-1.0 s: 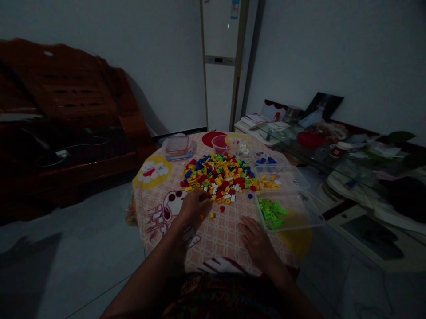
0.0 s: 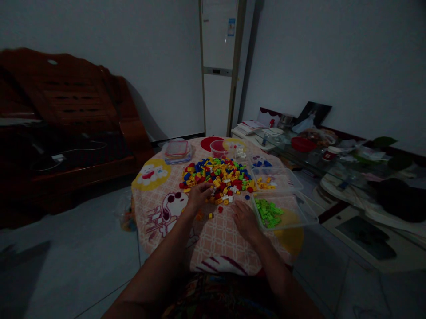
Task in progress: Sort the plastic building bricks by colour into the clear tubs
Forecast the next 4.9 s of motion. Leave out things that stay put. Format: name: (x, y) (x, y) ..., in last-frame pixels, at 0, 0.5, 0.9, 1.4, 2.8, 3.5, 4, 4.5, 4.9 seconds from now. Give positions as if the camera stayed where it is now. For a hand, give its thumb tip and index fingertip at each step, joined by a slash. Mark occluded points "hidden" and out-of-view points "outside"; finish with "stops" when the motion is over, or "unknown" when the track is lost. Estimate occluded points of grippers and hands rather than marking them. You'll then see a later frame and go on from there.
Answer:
long yellow brick: (212, 189) (230, 182) hidden hidden hidden hidden hidden hidden hidden
yellow brick: (186, 211) (186, 211) (186, 211) (186, 211) (186, 211) (187, 205) (217, 191) hidden hidden
left hand: (215, 188)/(213, 187) (236, 182)/(234, 183) (246, 178)/(248, 171) (198, 196)/(200, 197) (248, 192)/(250, 183) (189, 211)/(188, 210) (217, 194)/(220, 195) (260, 179)/(261, 170) (220, 189)/(224, 185)

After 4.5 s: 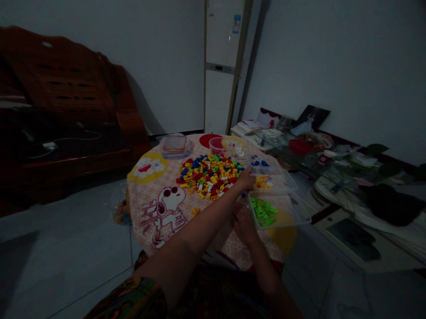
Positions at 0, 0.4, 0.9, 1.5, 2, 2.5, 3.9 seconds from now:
yellow brick: (195, 212) (195, 212) (200, 208) (205, 191) (242, 178) hidden hidden
left hand: (257, 178)/(258, 169) (218, 186)/(221, 183) (201, 213)/(200, 210) (211, 188)/(210, 192) (243, 181)/(245, 175) (251, 177)/(254, 168) (235, 189)/(234, 192)

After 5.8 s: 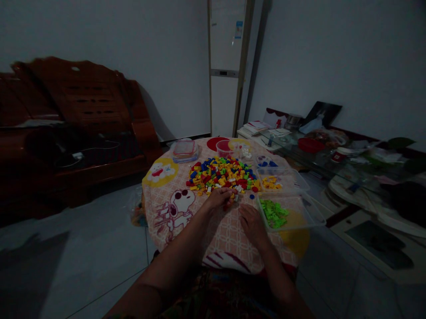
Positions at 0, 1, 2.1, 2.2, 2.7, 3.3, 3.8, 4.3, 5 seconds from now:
left hand: (236, 192)/(236, 194) (233, 188)/(238, 186) (211, 196)/(213, 193) (211, 191)/(213, 192) (255, 182)/(258, 180) (230, 189)/(234, 183) (220, 198)/(220, 194) (244, 187)/(244, 185) (235, 188)/(239, 182)

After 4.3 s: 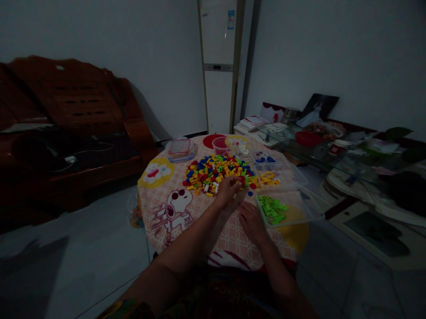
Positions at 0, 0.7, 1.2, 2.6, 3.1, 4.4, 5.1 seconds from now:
left hand: (241, 184)/(241, 182) (232, 186)/(237, 180) (191, 191)/(192, 183) (222, 177)/(220, 179) (263, 178)/(262, 169) (209, 189)/(211, 192) (257, 184)/(262, 175)

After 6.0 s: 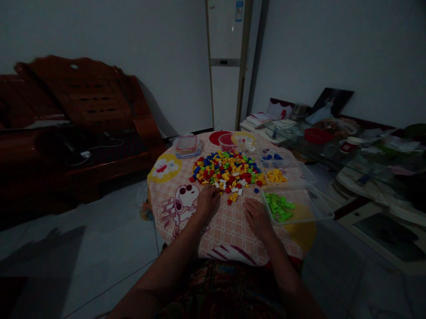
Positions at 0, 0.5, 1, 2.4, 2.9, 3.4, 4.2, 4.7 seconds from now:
yellow brick: (234, 197) (234, 197) hidden (238, 187) (270, 173) hidden hidden hidden
left hand: (217, 195)/(220, 193) (220, 191)/(221, 188) (268, 173)/(270, 166) (240, 187)/(239, 188) (272, 177)/(274, 168) (235, 187)/(241, 185) (237, 194)/(236, 196) (265, 175)/(267, 173)

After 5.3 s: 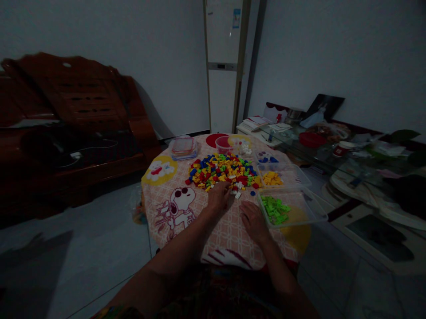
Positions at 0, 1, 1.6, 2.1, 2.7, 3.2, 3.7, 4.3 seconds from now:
left hand: (229, 191)/(232, 186) (238, 187)/(240, 182) (256, 186)/(260, 172) (230, 189)/(233, 186) (229, 187)/(234, 185) (241, 181)/(246, 178) (255, 183)/(262, 175) (221, 191)/(226, 189)

